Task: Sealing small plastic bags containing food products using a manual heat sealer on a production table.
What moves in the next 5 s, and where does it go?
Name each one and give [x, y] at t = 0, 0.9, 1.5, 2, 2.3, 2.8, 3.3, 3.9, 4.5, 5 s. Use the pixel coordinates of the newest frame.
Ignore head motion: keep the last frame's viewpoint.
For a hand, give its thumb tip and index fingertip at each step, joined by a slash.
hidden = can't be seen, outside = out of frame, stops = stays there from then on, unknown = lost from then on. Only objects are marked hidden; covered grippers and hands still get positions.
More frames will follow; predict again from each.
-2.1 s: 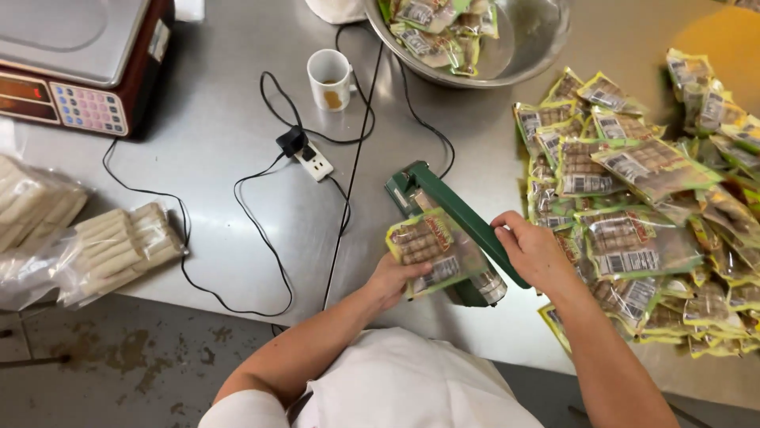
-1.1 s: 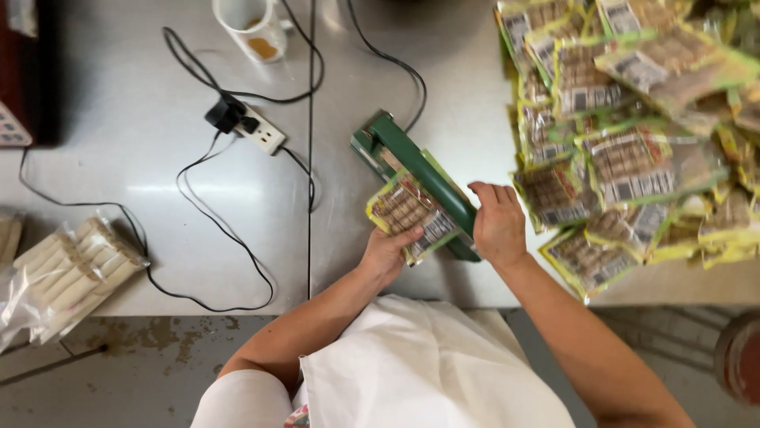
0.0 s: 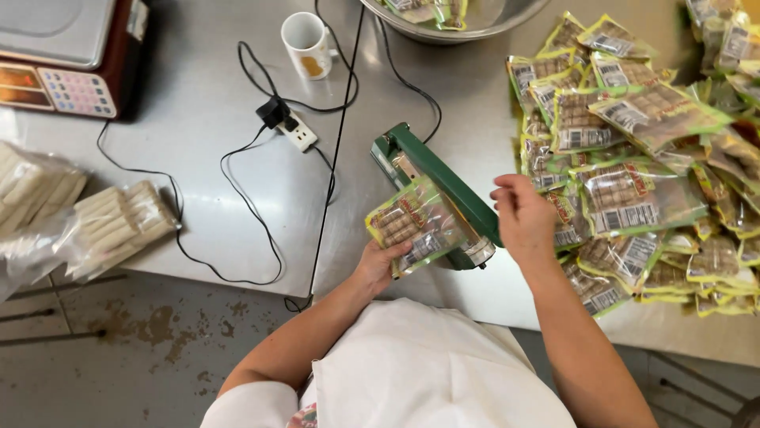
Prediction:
green heat sealer: [437, 194] [452, 207] [452, 207] [445, 213] [438, 204] [428, 195] [428, 182] [430, 183] [442, 199] [442, 199]
yellow-green snack bag: [414, 226] [348, 236] stops
yellow-green snack bag: [657, 117] [658, 117] [560, 145] [427, 251] [429, 218] [423, 219] [422, 215] [424, 213] [419, 233] [432, 287]
left hand: [416, 244]/[407, 228] [441, 288]/[437, 266] [482, 290]/[506, 265] [424, 273]/[419, 262] [433, 230]/[427, 223] [432, 227]/[426, 224] [432, 223]/[426, 221] [432, 222]/[425, 223] [416, 251]/[408, 241] [432, 294]/[416, 280]
right hand: [501, 194]/[496, 184] [649, 141]/[654, 139] [629, 140]/[628, 139] [486, 207]/[481, 201] [482, 198]/[465, 192] [485, 206]/[466, 196] [481, 200]/[467, 192] [478, 200]/[467, 192] [534, 201]/[523, 208] [435, 300]/[444, 300]

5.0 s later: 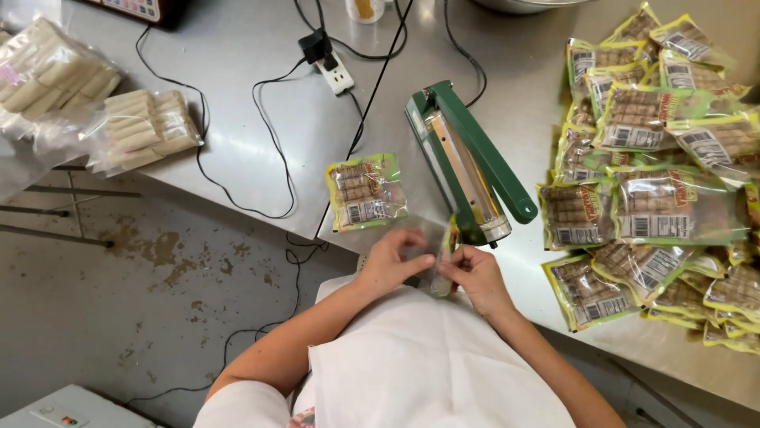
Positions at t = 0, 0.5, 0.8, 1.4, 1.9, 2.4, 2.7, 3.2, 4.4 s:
green heat sealer: [467, 164] [467, 164] [467, 164] [467, 164] [467, 164] [477, 176] [482, 173] [477, 171] [476, 162]
yellow-green snack bag: [437, 256] [426, 249] [360, 191] [317, 176] stops
yellow-green snack bag: [673, 207] [673, 207] [673, 207] [685, 205] [427, 190] [465, 197] [466, 197] [463, 190] [461, 189]
left hand: [436, 259]/[423, 244] [423, 239]/[424, 241] [389, 205]/[382, 202] [407, 231]/[412, 200] [416, 204]/[417, 189] [457, 202]/[455, 191] [472, 196]/[464, 188] [469, 195]/[460, 183] [475, 188]/[463, 181]
right hand: [438, 268]/[447, 269] [447, 260]/[447, 265] [563, 240]/[560, 242] [712, 204]/[717, 207] [487, 178]/[512, 146] [505, 192]/[510, 162] [519, 180]/[514, 162] [513, 189]/[511, 168] [511, 186]/[511, 162]

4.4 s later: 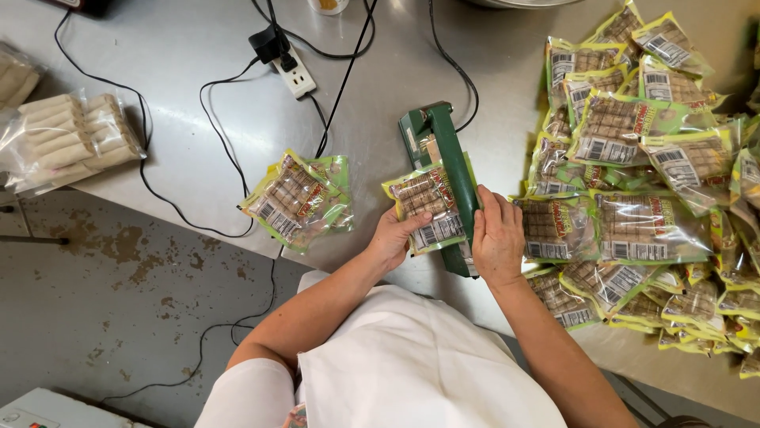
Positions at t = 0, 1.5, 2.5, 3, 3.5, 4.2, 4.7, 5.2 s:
green heat sealer: [444, 188] [467, 211] [449, 204] [444, 191] [447, 187] [459, 203] stops
yellow-green snack bag: [430, 208] [300, 214] stops
yellow-green snack bag: [558, 228] [581, 229] [436, 212] [429, 209] [433, 205] [396, 216] [272, 195] [280, 185]
yellow-green snack bag: [691, 166] [691, 166] [691, 166] [691, 166] [691, 166] [691, 166] [691, 166] [665, 153]
left hand: [443, 216]/[431, 203] [425, 226]/[428, 201] [444, 225]/[437, 205] [443, 223]/[431, 205] [444, 211]/[435, 211] [399, 230]/[387, 211] [277, 203]/[243, 167] [314, 201]/[281, 160]
right hand: [480, 211]/[480, 186] [596, 222]/[593, 217] [493, 208]/[481, 192] [493, 210]/[482, 189] [496, 211]/[485, 189] [550, 215]/[548, 203] [686, 232]/[700, 232] [745, 124]/[749, 123]

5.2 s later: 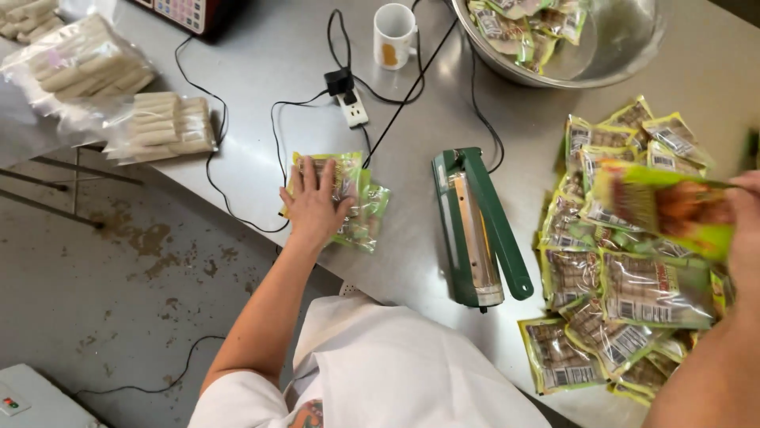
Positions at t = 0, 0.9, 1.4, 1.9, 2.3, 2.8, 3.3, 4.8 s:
green heat sealer: [479, 228] [472, 222] [469, 216] [468, 215] [466, 218] [478, 225] stops
yellow-green snack bag: [324, 184] [325, 182] [325, 182] [325, 182] [325, 182] [325, 182] [308, 183] hidden
yellow-green snack bag: [665, 208] [457, 241] [453, 238] [452, 237] [451, 238] [417, 266] [359, 200] outside
left hand: [351, 201]/[332, 162] [452, 246]/[450, 222] [455, 238]/[446, 219] [456, 235]/[448, 218] [460, 235]/[451, 222] [397, 270]/[403, 252] [298, 175]/[292, 176] [472, 127]/[479, 115]
right hand: [733, 190]/[736, 190] [509, 239]/[506, 223] [503, 242]/[495, 229] [503, 242]/[495, 228] [502, 244]/[495, 229] [444, 278]/[466, 252] [364, 201]/[370, 197] [596, 247]/[583, 239]

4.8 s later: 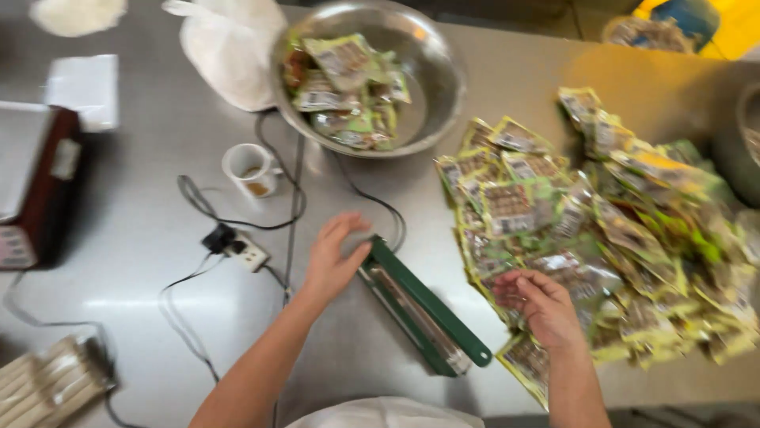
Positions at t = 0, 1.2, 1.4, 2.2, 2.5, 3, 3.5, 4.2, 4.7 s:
green heat sealer: [422, 307] [422, 307] [422, 307] [418, 316] [409, 311] [406, 309] [407, 308] [417, 309] [417, 309]
yellow-green snack bag: [517, 207] [522, 198] [499, 232] [411, 330] [405, 331] [405, 330] [404, 326] [353, 342] [317, 347]
left hand: [368, 242]/[367, 228] [407, 397]/[410, 388] [426, 385]/[430, 372] [415, 344]/[406, 329] [410, 343]/[400, 328] [407, 338]/[400, 326] [419, 343]/[401, 322] [362, 366]/[342, 345] [360, 352]/[349, 331]
right hand: [520, 281]/[507, 278] [532, 206]/[531, 201] [536, 222]/[554, 225] [454, 317]/[442, 309] [452, 319]/[441, 308] [452, 317]/[436, 300] [453, 317]/[436, 300] [511, 323]/[507, 319] [603, 280]/[606, 284]

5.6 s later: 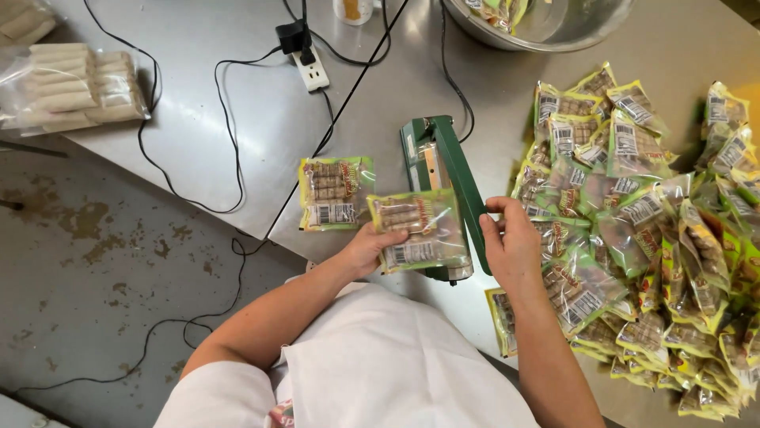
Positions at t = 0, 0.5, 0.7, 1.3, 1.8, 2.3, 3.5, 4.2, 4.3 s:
yellow-green snack bag: [418, 231] [419, 210] [419, 208] [421, 205] [413, 208] [322, 176] [325, 184] stops
yellow-green snack bag: hidden hidden hidden hidden hidden hidden [424, 227] [429, 218] [426, 210]
left hand: [410, 234]/[410, 226] [428, 212]/[426, 206] [427, 211]/[425, 207] [431, 209]/[427, 204] [410, 212]/[403, 204] [332, 204]/[301, 147] [419, 235]/[418, 222] [434, 216]/[426, 210] [431, 211]/[421, 207]
right hand: [486, 214]/[493, 204] [480, 222]/[469, 207] [481, 221]/[469, 199] [482, 220]/[470, 199] [499, 213]/[500, 195] [635, 248]/[647, 242] [483, 207]/[476, 190] [479, 238]/[478, 235] [511, 209]/[511, 192]

